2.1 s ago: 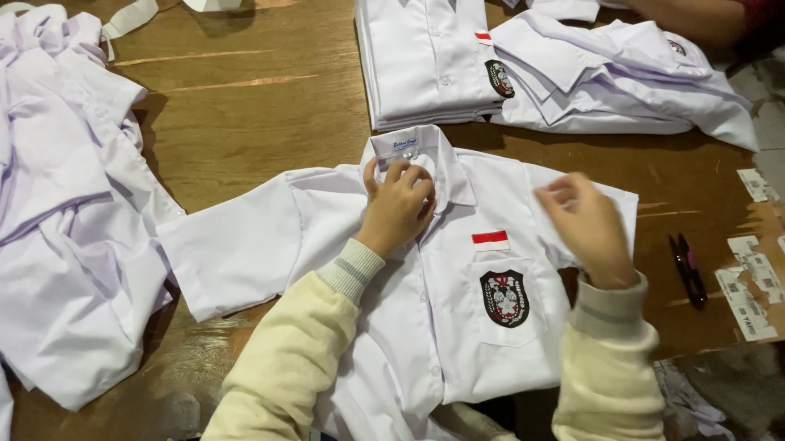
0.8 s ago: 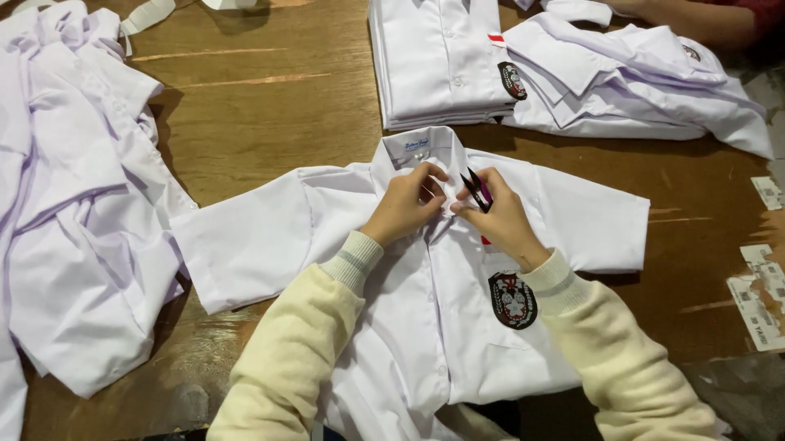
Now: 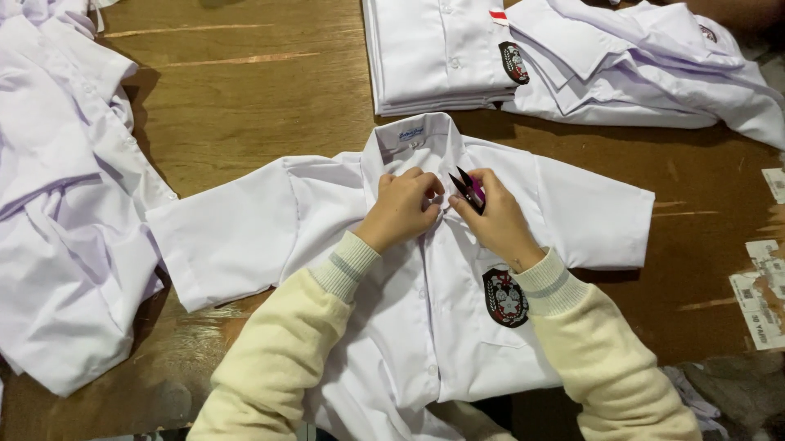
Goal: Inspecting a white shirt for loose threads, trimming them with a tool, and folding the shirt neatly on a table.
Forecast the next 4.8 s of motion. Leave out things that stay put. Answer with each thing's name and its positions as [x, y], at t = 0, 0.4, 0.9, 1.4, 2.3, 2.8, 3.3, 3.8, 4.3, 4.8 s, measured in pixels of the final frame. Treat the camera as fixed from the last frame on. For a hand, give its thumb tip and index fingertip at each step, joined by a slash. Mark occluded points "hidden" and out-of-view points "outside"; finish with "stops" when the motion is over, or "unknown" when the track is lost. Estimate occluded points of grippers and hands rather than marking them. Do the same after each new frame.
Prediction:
black and purple thread snips: [470, 191] [472, 192] [465, 203] [461, 204] [483, 190] [433, 240] [468, 223] [470, 221] [507, 238] [488, 239]
left hand: [435, 207]/[440, 194] [442, 203]/[439, 192] [442, 205]/[439, 191] [440, 209]/[438, 185] [432, 206]/[433, 188] [414, 234]/[416, 221] [433, 235]/[429, 228] [446, 237]/[451, 230] [451, 223]/[448, 223] [455, 222]/[451, 222]
right hand: [451, 202]/[465, 181] [457, 198]/[470, 181] [457, 211]/[464, 197] [456, 207]/[458, 200] [467, 190]/[478, 175] [430, 262]/[442, 241] [461, 261]/[473, 227] [457, 257]/[469, 221] [495, 249]/[499, 224] [476, 252]/[473, 232]

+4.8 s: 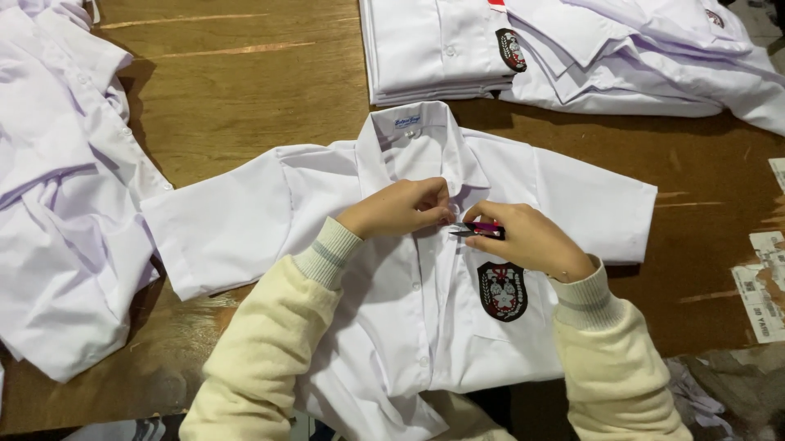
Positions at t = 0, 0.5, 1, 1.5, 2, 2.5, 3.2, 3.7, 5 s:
black and purple thread snips: [480, 229] [475, 228] [473, 229] [489, 220] [490, 213] [490, 205] [430, 225] [411, 260] [412, 259]
left hand: [448, 212]/[445, 213] [448, 213]/[445, 214] [447, 214]/[444, 214] [450, 201]/[445, 201] outside [240, 419]/[232, 417] [391, 208]/[403, 182] [370, 180]/[372, 165] [376, 187]/[355, 173]
right hand: [470, 243]/[468, 223] [465, 241]/[461, 226] [465, 240]/[461, 227] [476, 230]/[469, 213] [473, 220]/[475, 205] [478, 211]/[480, 189] [414, 246]/[423, 223] [400, 266]/[408, 251] [401, 276]/[404, 252]

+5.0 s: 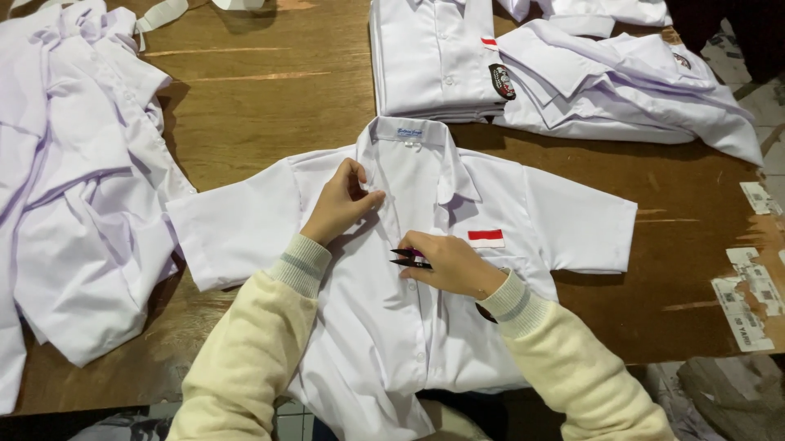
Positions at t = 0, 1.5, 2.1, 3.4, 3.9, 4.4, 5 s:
black and purple thread snips: [412, 258] [427, 243] [598, 169] [667, 223] stops
left hand: [381, 196]/[363, 183] [372, 205]/[375, 171] [391, 208]/[385, 189] [382, 184]/[382, 173] [390, 170]/[395, 174] [401, 174]/[400, 171] [420, 173]/[415, 167]
right hand: [402, 278]/[405, 255] [407, 258]/[417, 243] [583, 173]/[602, 161] [451, 196]/[450, 211] [454, 174]/[447, 173] [437, 183]/[441, 189] [416, 194]/[424, 202]

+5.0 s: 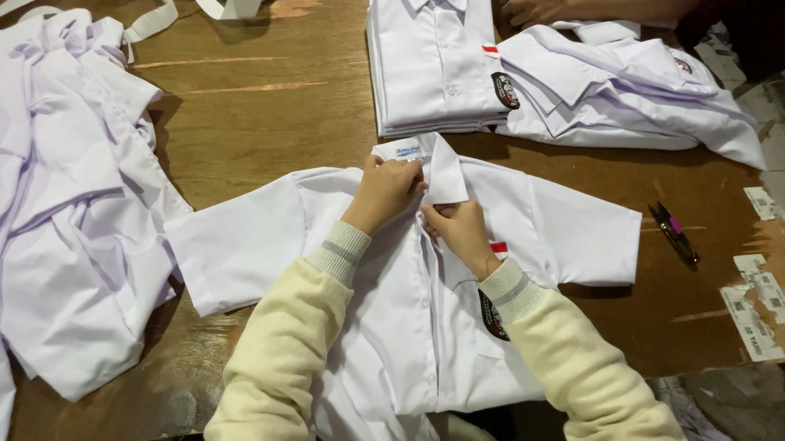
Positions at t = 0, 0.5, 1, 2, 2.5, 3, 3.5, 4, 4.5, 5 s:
left hand: [422, 186]/[416, 180] [412, 199]/[413, 179] [416, 199]/[405, 177] [414, 200]/[407, 179] [416, 198]/[405, 173] [416, 200]/[402, 174] [417, 198]/[403, 175] [420, 198]/[399, 177] [417, 198]/[402, 177] [411, 199]/[410, 177]
right hand: [419, 209]/[427, 217] [420, 211]/[425, 222] [417, 201]/[424, 211] [417, 201]/[422, 206] [419, 202]/[423, 203] [418, 199]/[423, 208] [425, 201]/[425, 202] stops

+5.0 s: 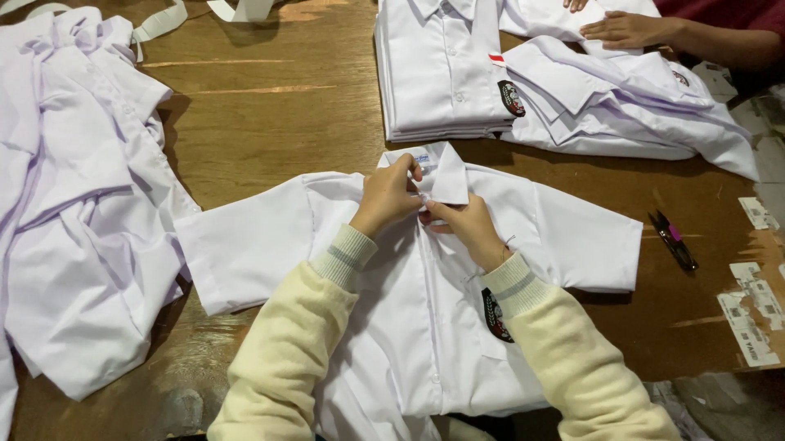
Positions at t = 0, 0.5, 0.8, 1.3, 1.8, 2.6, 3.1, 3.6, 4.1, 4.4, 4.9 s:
left hand: [420, 201]/[419, 180] [423, 208]/[416, 173] [420, 208]/[415, 176] [422, 207]/[412, 175] [413, 194]/[404, 171] [405, 185]/[414, 181] [407, 188]/[414, 183] [407, 187]/[415, 184] [408, 189]/[416, 185] [409, 188]/[416, 181] [431, 219]/[421, 191]

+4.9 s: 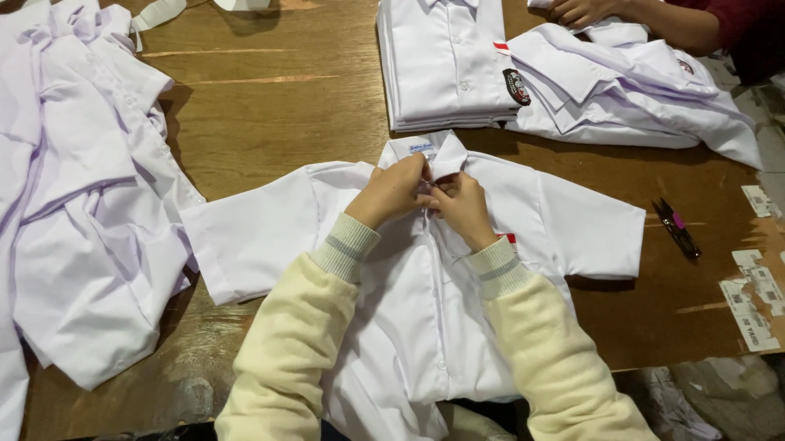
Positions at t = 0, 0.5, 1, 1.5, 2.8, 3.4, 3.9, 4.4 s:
left hand: [437, 206]/[427, 179] [423, 201]/[430, 167] [434, 185]/[452, 173] [410, 199]/[421, 177] [430, 185]/[421, 179] [430, 178]/[429, 178] [427, 180]/[430, 175] [432, 179]/[423, 177]

